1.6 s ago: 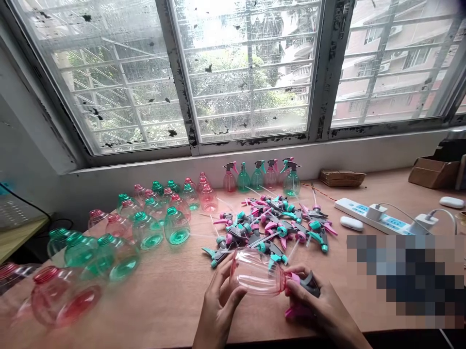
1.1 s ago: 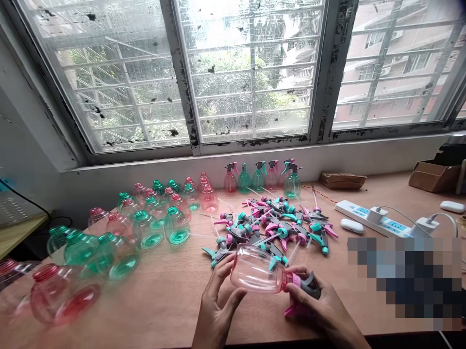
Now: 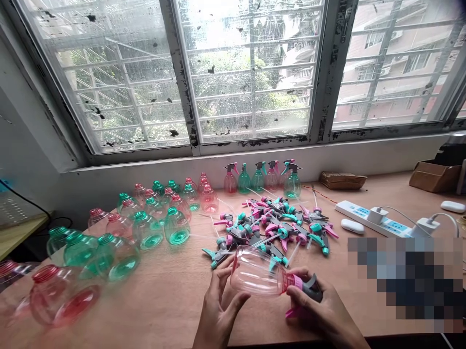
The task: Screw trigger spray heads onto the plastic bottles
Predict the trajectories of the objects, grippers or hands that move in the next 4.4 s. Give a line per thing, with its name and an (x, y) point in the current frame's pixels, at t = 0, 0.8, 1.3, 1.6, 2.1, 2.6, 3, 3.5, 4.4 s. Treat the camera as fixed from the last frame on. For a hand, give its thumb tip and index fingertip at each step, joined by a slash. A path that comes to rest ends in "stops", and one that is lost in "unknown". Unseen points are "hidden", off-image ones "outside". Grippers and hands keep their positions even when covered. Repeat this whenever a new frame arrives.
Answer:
left hand: (247, 289)/(241, 269) (249, 292)/(240, 263) (246, 290)/(239, 267) (241, 283)/(237, 266) (244, 287)/(237, 260) (244, 288)/(237, 259) (245, 295)/(236, 265) stops

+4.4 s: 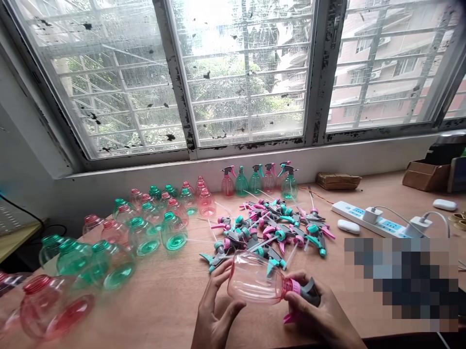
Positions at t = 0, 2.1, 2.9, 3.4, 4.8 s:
clear pink plastic bottle: (255, 279) (261, 274) (263, 273) (263, 275) (260, 272)
pink and grey trigger spray head: (303, 292) (310, 288) (312, 289) (312, 291) (307, 290)
right hand: (286, 292)/(285, 286) (294, 280)/(293, 280) (294, 281)/(293, 280) (296, 285)/(295, 284) (293, 284)/(289, 281)

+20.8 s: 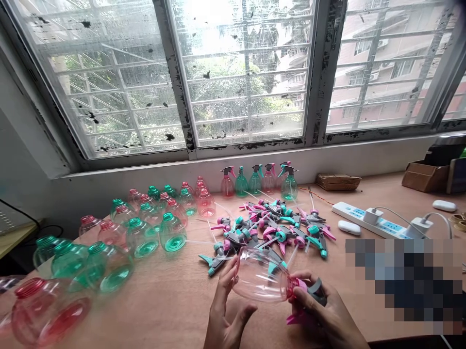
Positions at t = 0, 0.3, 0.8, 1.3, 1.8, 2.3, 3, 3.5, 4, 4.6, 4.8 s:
left hand: (249, 299)/(238, 267) (249, 296)/(240, 270) (249, 297)/(236, 267) (249, 300)/(237, 268) (248, 296)/(237, 265) (249, 298)/(238, 265) (247, 294)/(238, 266) (248, 294)/(237, 265) (245, 292)/(235, 267) stops
right hand: (294, 287)/(290, 282) (296, 285)/(291, 281) (290, 291)/(289, 286) (293, 290)/(290, 285) (294, 286)/(291, 282) (293, 288)/(290, 283) (292, 287)/(289, 283) (293, 288)/(289, 284) (286, 293)/(287, 280) stops

